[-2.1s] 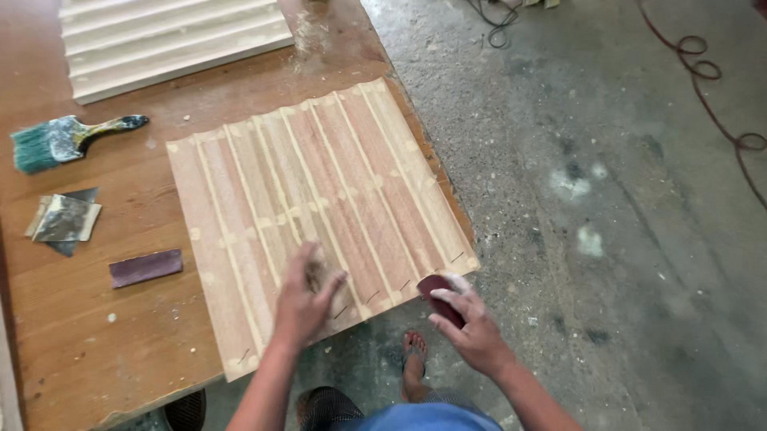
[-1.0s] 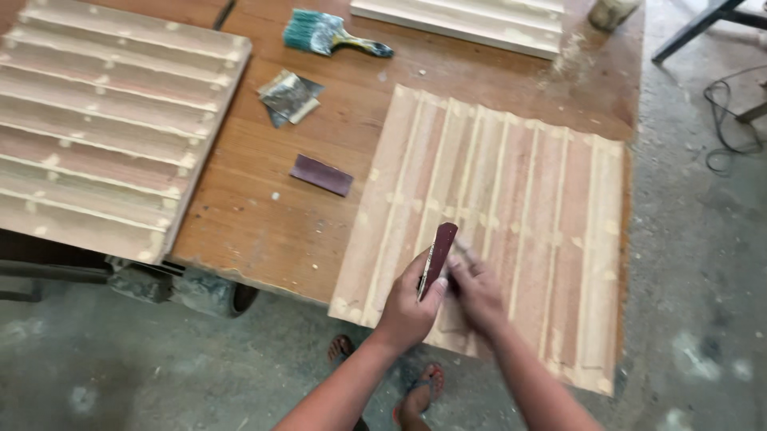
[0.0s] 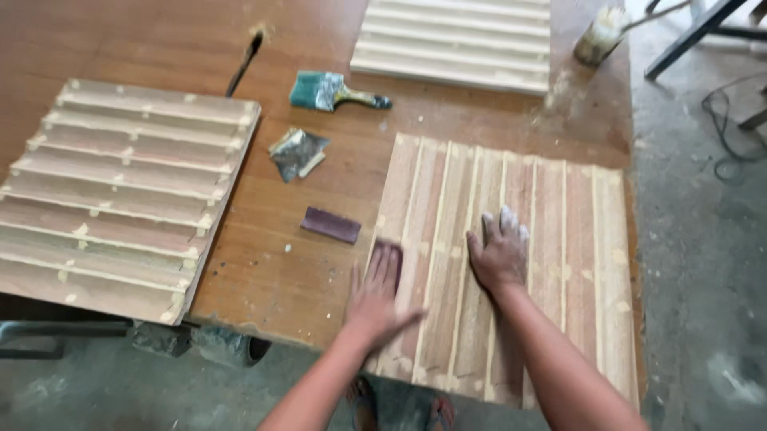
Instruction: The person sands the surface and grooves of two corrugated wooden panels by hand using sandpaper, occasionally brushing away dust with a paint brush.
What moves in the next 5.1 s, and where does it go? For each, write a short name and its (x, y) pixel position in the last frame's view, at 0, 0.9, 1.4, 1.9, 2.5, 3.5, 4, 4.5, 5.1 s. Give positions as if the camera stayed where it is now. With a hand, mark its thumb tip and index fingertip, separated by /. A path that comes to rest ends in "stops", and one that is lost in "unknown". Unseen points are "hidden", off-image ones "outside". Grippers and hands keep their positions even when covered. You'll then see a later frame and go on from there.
dark maroon folded sandpaper: (385, 266) (378, 305) (385, 278) (379, 267) (376, 325) (383, 270) (385, 245) (388, 234) (375, 315)
left hand: (431, 315)/(396, 255) (438, 336)/(391, 287) (453, 316)/(400, 267) (435, 302)/(393, 251) (424, 377)/(381, 311) (435, 321)/(390, 259) (430, 297)/(391, 233) (435, 282)/(395, 228) (421, 379)/(378, 304)
right hand: (466, 231)/(485, 214) (464, 234)/(481, 212) (461, 231)/(482, 213) (462, 233)/(481, 211) (415, 239)/(428, 213) stops

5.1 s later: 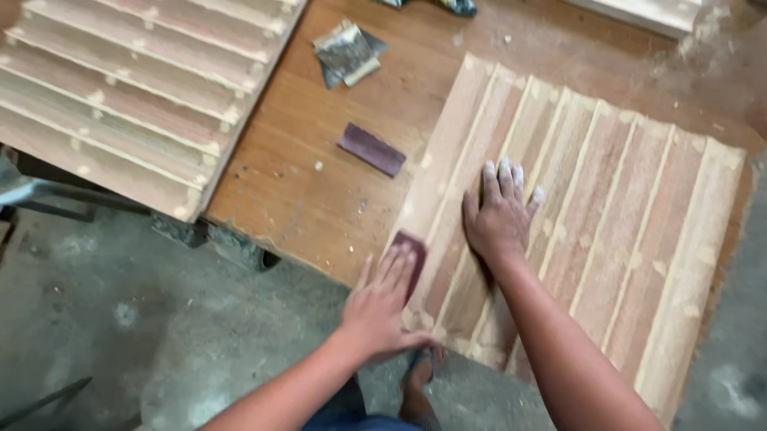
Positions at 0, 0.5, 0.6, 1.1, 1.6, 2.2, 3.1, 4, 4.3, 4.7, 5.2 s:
dark maroon folded sandpaper: (404, 263) (396, 287) (410, 257) (416, 232) (428, 207) (422, 226) (426, 214) (431, 203) (417, 229) (391, 319) (431, 338)
left hand: (438, 338)/(411, 254) (437, 370)/(404, 278) (450, 321)/(420, 243) (462, 300)/(428, 220) (469, 271)/(439, 192) (468, 297)/(433, 211) (465, 279)/(438, 199) (474, 265)/(438, 193) (463, 271)/(426, 206) (384, 368)/(399, 314) (401, 330)/(413, 291)
right hand: (468, 192)/(488, 165) (469, 191)/(488, 164) (469, 193)/(488, 166) (470, 191)/(484, 167) (475, 191)/(486, 167) (473, 193)/(488, 167) (470, 193)/(483, 170) (470, 192)/(483, 168) (466, 190)/(483, 164) (473, 190)/(489, 165) (429, 354)/(421, 313)

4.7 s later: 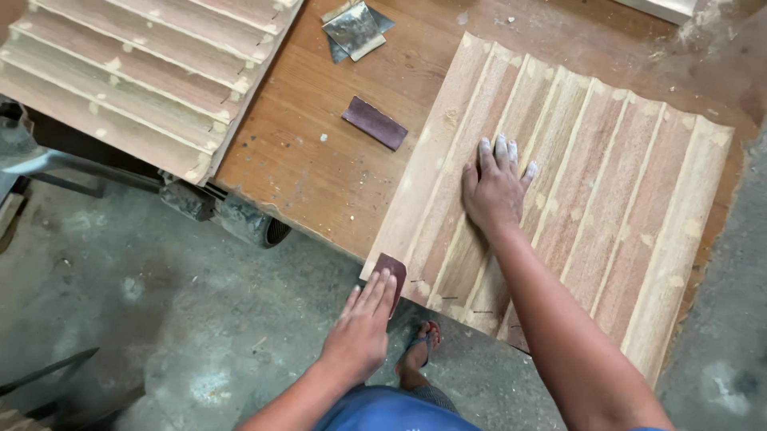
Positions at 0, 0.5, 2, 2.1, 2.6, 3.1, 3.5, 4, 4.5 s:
dark maroon folded sandpaper: (385, 284) (420, 294) (409, 185) (390, 226) (390, 234) (425, 158) (389, 224) (427, 146) (434, 130)
left hand: (377, 329)/(393, 279) (392, 286)/(405, 250) (462, 84)/(470, 48) (462, 84)/(471, 48) (463, 86)/(471, 48) stops
right hand: (467, 163)/(483, 140) (417, 307)/(412, 271) (348, 194)/(409, 175) (325, 242)/(386, 210) (321, 252)/(386, 223) (360, 157)/(415, 140) (315, 226)/(382, 200) (367, 152)/(423, 137) (362, 133)/(427, 118)

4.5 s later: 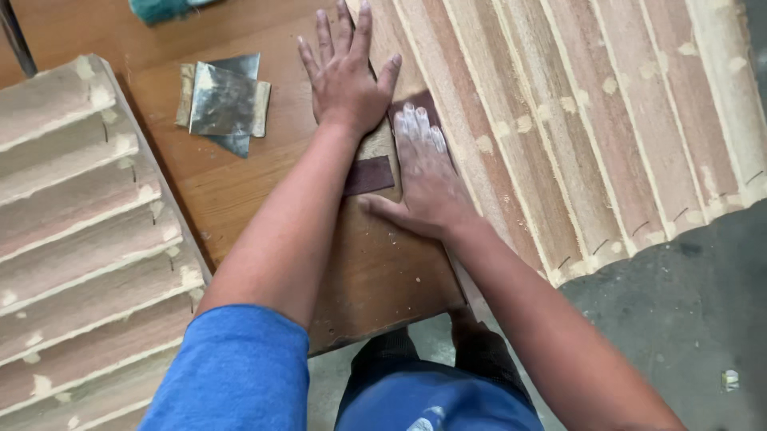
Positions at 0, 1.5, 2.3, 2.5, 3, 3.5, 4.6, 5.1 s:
dark maroon folded sandpaper: (419, 129) (477, 130) (480, 224) (472, 196) (475, 255) (449, 192) (465, 216) (443, 162)
left hand: (398, 58)/(365, 3) (458, 123)/(440, 149) (510, 244)/(476, 199) (500, 211)/(475, 175) (557, 258)/(486, 237) (536, 204)/(448, 171) (541, 227)/(471, 191) (535, 182)/(444, 136)
right hand: (357, 200)/(395, 120) (485, 130)/(473, 125) (496, 130)/(479, 108) (485, 54)/outside (476, 53)/outside (473, 62)/outside (474, 63)/(470, 3) (467, 64)/(469, 8)

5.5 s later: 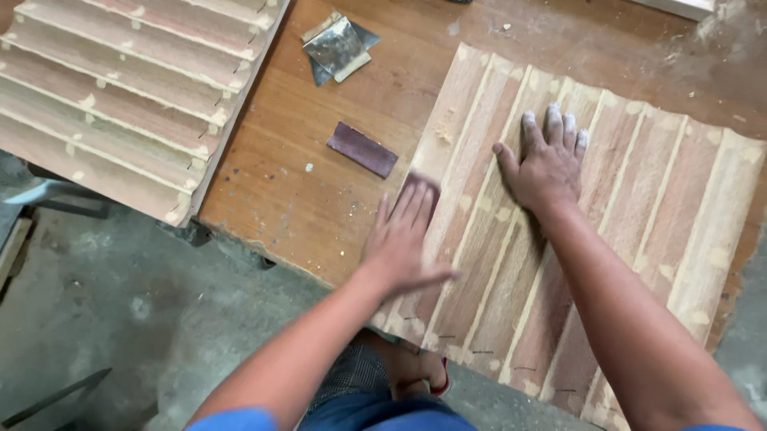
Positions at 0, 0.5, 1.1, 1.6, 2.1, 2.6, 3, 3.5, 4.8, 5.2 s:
dark maroon folded sandpaper: (416, 205) (403, 241) (432, 168) (431, 176) (418, 201) (433, 159) (429, 173) (433, 166) (425, 186) (405, 231)
left hand: (460, 278)/(430, 195) (440, 311)/(418, 229) (486, 237)/(444, 158) (483, 248)/(443, 165) (457, 286)/(433, 194) (484, 234)/(446, 158) (475, 254)/(441, 161) (472, 236)/(443, 161) (471, 247)/(437, 166) (444, 294)/(419, 212)

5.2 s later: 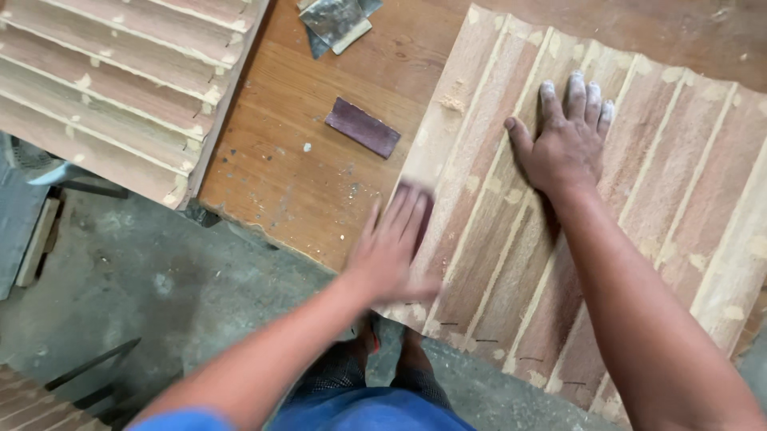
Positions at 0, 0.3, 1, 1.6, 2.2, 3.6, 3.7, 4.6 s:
dark maroon folded sandpaper: (409, 215) (398, 236) (441, 140) (475, 139) (423, 221) (439, 159) (432, 174) (440, 145)
left hand: (449, 281)/(424, 195) (441, 315)/(411, 219) (486, 214)/(457, 120) (463, 140)/(477, 134) (450, 79)/(472, 22) (484, 60)/(490, 3) stops
right hand: (508, 118)/(546, 83) (511, 116)/(549, 80) (506, 123)/(545, 88) (459, 153)/(458, 105) (411, 240)/(431, 193) (358, 173)/(430, 151) (345, 194)/(421, 171) (357, 161)/(434, 134)

